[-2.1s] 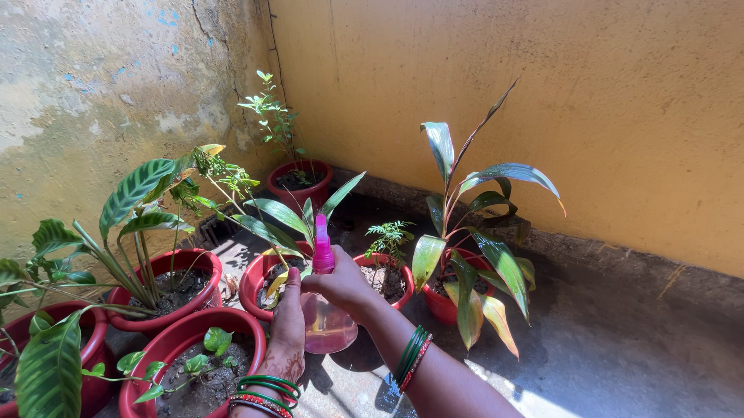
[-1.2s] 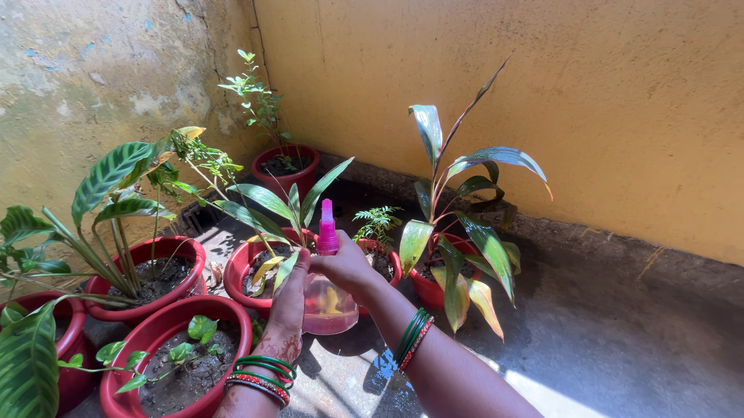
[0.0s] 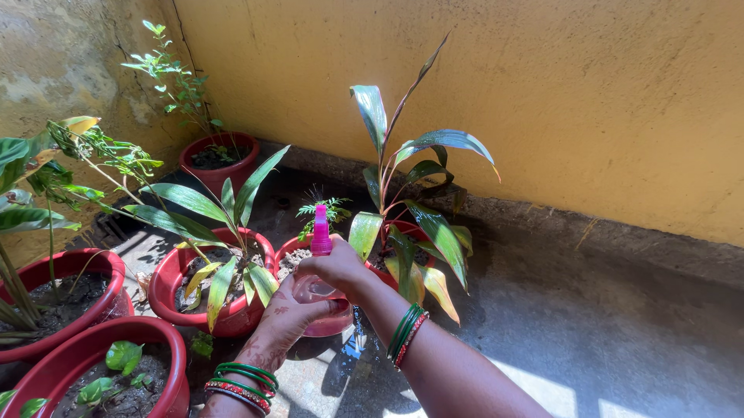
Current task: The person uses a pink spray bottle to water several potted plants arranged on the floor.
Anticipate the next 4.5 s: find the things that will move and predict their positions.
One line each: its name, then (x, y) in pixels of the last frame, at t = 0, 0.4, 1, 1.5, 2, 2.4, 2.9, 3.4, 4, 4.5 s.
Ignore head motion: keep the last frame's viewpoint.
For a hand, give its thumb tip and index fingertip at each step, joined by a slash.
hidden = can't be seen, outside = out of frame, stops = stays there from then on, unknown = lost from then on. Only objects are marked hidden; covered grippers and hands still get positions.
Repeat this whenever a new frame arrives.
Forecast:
pink spray bottle: (321, 289) (323, 290) (323, 290) (322, 296) (323, 298) (323, 298) (325, 297) (324, 298) (326, 302) (328, 303)
left hand: (341, 305)/(322, 271) (346, 309)/(318, 270) (345, 309)/(330, 273) (343, 315)/(326, 277) (349, 319)/(326, 279) (348, 319)/(326, 279) (347, 318)/(325, 280) (347, 316)/(324, 281) (348, 319)/(329, 292) (353, 323)/(323, 289)
right hand: (298, 272)/(310, 253) (298, 273)/(303, 250) (301, 274)/(314, 250) (298, 277)/(314, 254) (300, 280)/(318, 254) (301, 279)/(318, 255) (301, 278)/(319, 251) (298, 278)/(318, 252) (299, 281)/(319, 259) (303, 283)/(323, 262)

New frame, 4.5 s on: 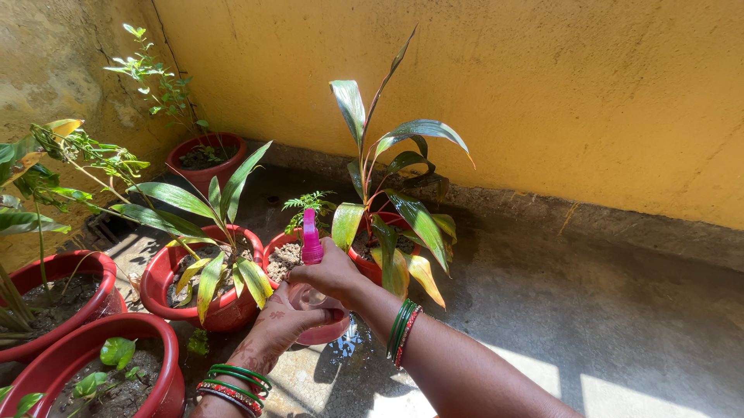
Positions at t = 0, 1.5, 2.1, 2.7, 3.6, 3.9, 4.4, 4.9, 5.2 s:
pink spray bottle: (316, 297) (316, 294) (316, 297) (317, 298) (312, 302) (292, 301) (229, 315) (190, 321) (191, 310)
left hand: (341, 315)/(312, 284) (345, 313)/(304, 266) (342, 315)/(313, 276) (344, 318)/(323, 276) (338, 323)/(318, 284) (318, 321)/(304, 283) (186, 294)/(230, 294) (122, 284)/(170, 298) (127, 275)/(176, 276)
right hand: (290, 278)/(311, 256) (287, 268)/(307, 249) (285, 269)/(307, 252) (290, 272)/(312, 258) (280, 276)/(306, 255) (258, 288)/(268, 261) (193, 284)/(210, 255) (143, 296)/(168, 270) (142, 281)/(169, 256)

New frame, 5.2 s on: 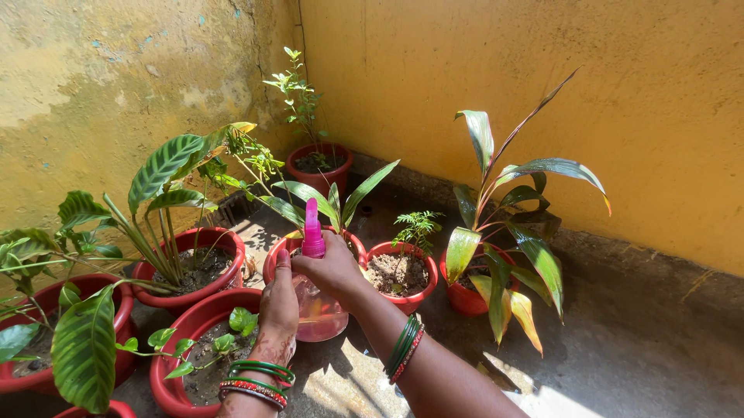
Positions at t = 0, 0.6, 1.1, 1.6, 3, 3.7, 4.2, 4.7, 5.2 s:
pink spray bottle: (316, 291) (331, 295) (343, 294) (345, 292) (311, 315) (312, 333) (309, 310) (302, 289) (296, 277)
left hand: (279, 252)/(303, 261) (293, 252)/(321, 255) (309, 253)/(338, 267) (314, 254)/(342, 264) (267, 271)/(296, 285) (271, 288)/(300, 297) (265, 270)/(297, 270) (262, 266)/(297, 267) (249, 243)/(278, 248)
right hand: (290, 259)/(307, 243) (301, 264)/(327, 247) (320, 259)/(337, 244) (323, 259)/(339, 246) (287, 290)/(305, 267) (281, 306)/(302, 283) (280, 285)/(292, 262) (278, 263)/(292, 247) (267, 250)/(285, 238)

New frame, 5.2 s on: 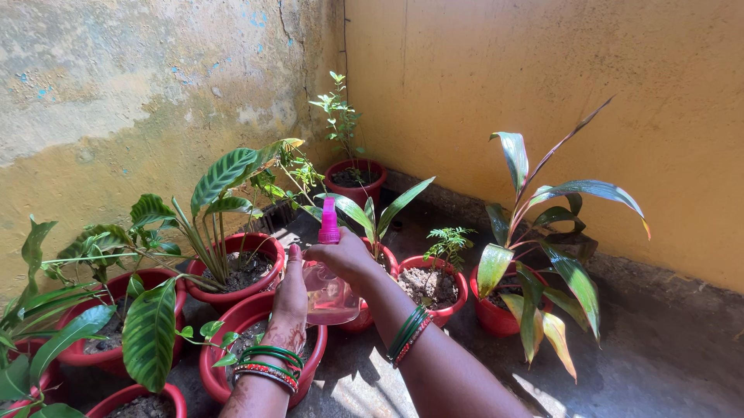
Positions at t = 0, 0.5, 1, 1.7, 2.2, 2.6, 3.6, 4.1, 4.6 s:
pink spray bottle: (330, 279) (336, 270) (310, 269) (262, 271) (235, 245) (234, 254) (232, 253) (210, 245) (212, 241)
left hand: (290, 246)/(313, 252) (305, 235)/(326, 251) (269, 238)/(301, 252) (213, 245)/(250, 253) (204, 212)/(234, 229) (222, 228)/(232, 237) (206, 223)/(233, 235) (162, 222)/(204, 222) (176, 217)/(206, 222)
right hand: (306, 252)/(321, 242) (315, 243)/(327, 235) (290, 243)/(299, 234) (239, 248)/(241, 236) (208, 218)/(211, 209) (211, 231)/(213, 220) (212, 224)/(219, 213) (188, 221)/(195, 212) (194, 215)/(196, 210)

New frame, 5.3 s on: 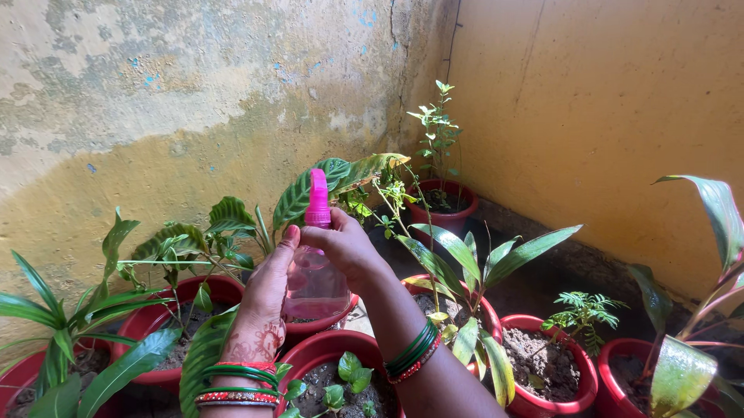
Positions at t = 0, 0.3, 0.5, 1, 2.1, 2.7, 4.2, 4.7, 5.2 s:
pink spray bottle: (315, 267) (318, 270) (318, 271) (320, 274) (305, 287) (278, 291) (232, 318) (236, 315) (230, 317)
left hand: (288, 232)/(310, 244) (294, 230)/(317, 247) (296, 230)/(319, 247) (299, 230)/(321, 248) (278, 246)/(306, 261) (247, 250)/(285, 264) (185, 277)/(214, 294) (186, 271)/(206, 286) (168, 274)/(205, 302)
right hand: (299, 232)/(304, 221) (299, 233)/(304, 222) (300, 233)/(306, 224) (303, 238)/(314, 230) (283, 252)/(289, 241) (257, 252)/(262, 241) (203, 294)/(216, 279) (206, 291)/(215, 274) (206, 291)/(213, 271)

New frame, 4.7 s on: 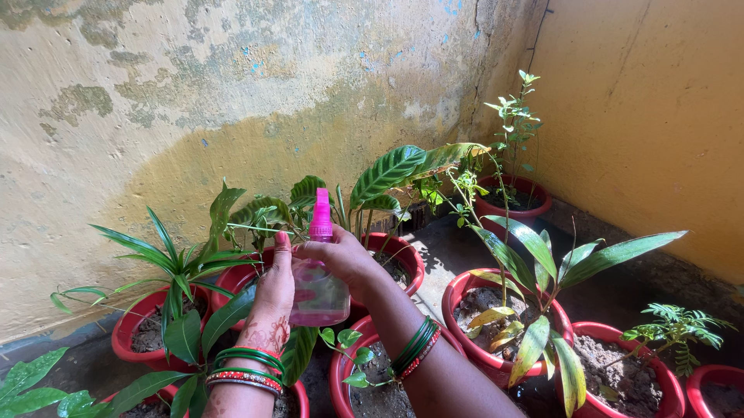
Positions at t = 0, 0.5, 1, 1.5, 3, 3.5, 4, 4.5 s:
pink spray bottle: (317, 276) (312, 277) (310, 281) (306, 282) (301, 295) (274, 311) stops
left hand: (280, 232)/(289, 249) (266, 233)/(289, 263) (266, 240)/(288, 259) (264, 242)/(290, 261) (267, 256)/(299, 278) (239, 275)/(264, 276) (228, 272)/(255, 273) (236, 273)/(261, 272)
right hand: (298, 251)/(302, 238) (298, 251)/(300, 235) (289, 255)/(293, 239) (285, 257)/(290, 242) (282, 266)/(285, 257) (251, 278)/(254, 261) (251, 278)/(255, 263) (255, 278)/(260, 265)

